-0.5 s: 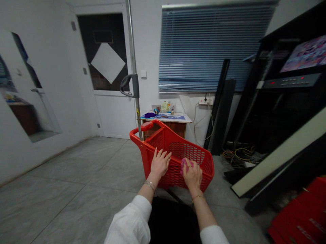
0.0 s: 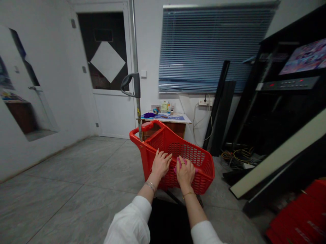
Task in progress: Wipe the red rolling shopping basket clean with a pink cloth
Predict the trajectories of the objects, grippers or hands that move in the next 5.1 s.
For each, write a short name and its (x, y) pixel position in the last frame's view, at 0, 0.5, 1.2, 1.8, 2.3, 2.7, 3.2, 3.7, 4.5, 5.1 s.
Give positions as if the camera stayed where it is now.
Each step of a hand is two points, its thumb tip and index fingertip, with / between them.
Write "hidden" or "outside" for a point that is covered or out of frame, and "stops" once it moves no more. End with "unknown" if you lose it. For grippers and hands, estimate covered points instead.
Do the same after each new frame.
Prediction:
red rolling shopping basket: (172, 157) (173, 158) (173, 158) (173, 157) (172, 157) (172, 158) (172, 158) (172, 158) (163, 153) (162, 152)
pink cloth: (180, 165) (198, 170) (199, 171) (197, 169) (181, 165) (199, 172) (186, 167) (206, 178) (180, 177) (182, 172)
left hand: (171, 159)/(172, 155) (173, 158)/(173, 155) (172, 159)/(173, 155) (171, 158)/(172, 154) (170, 158)/(172, 154) (171, 158)/(173, 155) (170, 158)/(171, 154) (171, 159)/(172, 154) (173, 164)/(164, 154) (161, 162)/(158, 152)
right hand: (179, 162)/(180, 157) (199, 168)/(200, 165) (200, 170)/(201, 166) (198, 169)/(199, 164) (179, 161)/(179, 157) (201, 169)/(202, 166) (185, 166)/(185, 161) (206, 175)/(205, 169) (181, 175)/(179, 169) (171, 173)/(171, 170)

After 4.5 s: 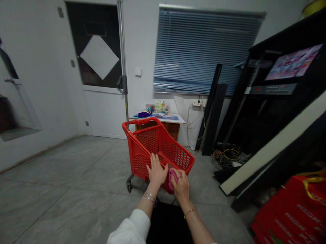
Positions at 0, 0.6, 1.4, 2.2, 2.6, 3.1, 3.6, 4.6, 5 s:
pink cloth: (173, 178) (175, 172) (173, 172) (174, 175) (175, 172) (174, 167) (168, 168) (172, 167) (172, 167)
left hand: (166, 165)/(157, 155) (155, 162)/(152, 153) (148, 167)/(152, 157) (153, 167)/(153, 162) (154, 167)/(154, 162) (150, 167)/(151, 162) (149, 166)/(150, 162) (157, 167)/(157, 163) (156, 167)/(157, 163)
right hand: (174, 176)/(172, 169) (164, 173)/(164, 170) (173, 169)/(170, 166) (160, 174)/(160, 168) (172, 173)/(172, 169) (171, 173)/(170, 169) (158, 173)/(158, 167) (163, 172)/(162, 166) (168, 171)/(166, 166)

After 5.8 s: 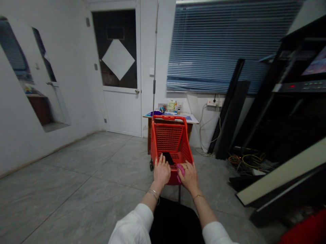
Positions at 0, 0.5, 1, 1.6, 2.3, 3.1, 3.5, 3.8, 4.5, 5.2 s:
pink cloth: (181, 170) (182, 170) (174, 173) (175, 170) (172, 171) (191, 172) (183, 171) (186, 173) (178, 171) (188, 176)
left hand: (169, 165)/(169, 162) (166, 165)/(166, 163) (158, 164)/(159, 161) (163, 163)/(164, 161) (167, 165)/(168, 163) (170, 165)/(171, 163) (169, 165)/(170, 163) (170, 165)/(171, 164) (170, 165)/(171, 164) (167, 165)/(170, 162)
right hand: (180, 169)/(178, 165) (181, 169)/(180, 166) (173, 171)/(173, 168) (175, 166)/(176, 166) (171, 169)/(171, 166) (190, 171)/(189, 166) (182, 171)/(181, 166) (186, 171)/(185, 165) (178, 171)/(176, 166) (188, 173)/(184, 169)

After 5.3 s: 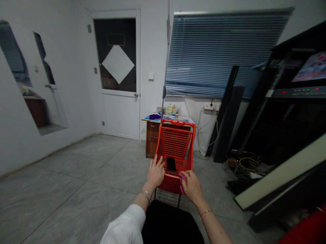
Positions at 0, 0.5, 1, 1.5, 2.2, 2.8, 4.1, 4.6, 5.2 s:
red rolling shopping basket: (175, 155) (174, 156) (179, 156) (179, 156) (187, 163) (194, 167) (193, 167) stops
pink cloth: (183, 180) (170, 168) (173, 166) (178, 163) (166, 168) (170, 168) (178, 168) (172, 167) (183, 166)
left hand: (163, 168)/(166, 163) (155, 166)/(157, 161) (156, 168)/(159, 164) (161, 167)/(163, 163) (158, 162)/(159, 160) (159, 164)/(160, 163) (165, 164)/(165, 159) stops
right hand: (183, 177)/(180, 173) (171, 166)/(169, 159) (172, 162)/(170, 161) (176, 159)/(176, 158) (165, 160)/(167, 159) (169, 171)/(168, 160) (179, 165)/(177, 159) (172, 166)/(171, 162) (184, 163)/(183, 159)

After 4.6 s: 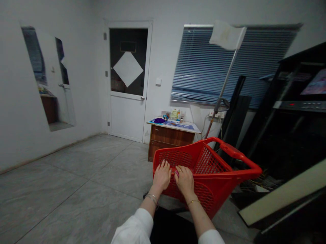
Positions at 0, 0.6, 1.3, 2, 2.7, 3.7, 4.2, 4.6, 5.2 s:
pink cloth: (177, 173) (189, 172) (189, 172) (183, 172) (186, 173) (186, 173) (188, 171) (204, 171) (181, 174)
right hand: (178, 172)/(176, 167) (189, 170)/(188, 165) (190, 170)/(190, 166) (185, 170)/(185, 166) (187, 169)/(187, 165) (187, 171)/(186, 165) (188, 170)/(188, 165) (205, 168)/(204, 164) (183, 171)/(182, 165)

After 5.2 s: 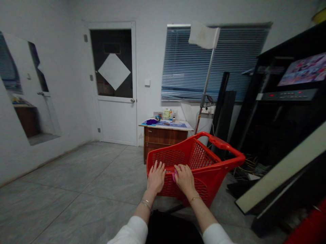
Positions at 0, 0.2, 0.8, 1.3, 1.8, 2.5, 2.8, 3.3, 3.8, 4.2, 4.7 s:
pink cloth: (175, 175) (202, 167) (179, 174) (183, 172) (209, 165) (199, 168) (196, 168) (193, 169) (170, 174) (207, 166) (170, 175)
right hand: (176, 172)/(175, 166) (203, 163)/(202, 159) (181, 171)/(180, 165) (184, 169)/(185, 164) (209, 161)/(209, 157) (199, 165)/(198, 160) (196, 165)/(197, 161) (195, 166)/(194, 161) (173, 171)/(173, 166) (207, 162)/(207, 157) (171, 172)/(170, 166)

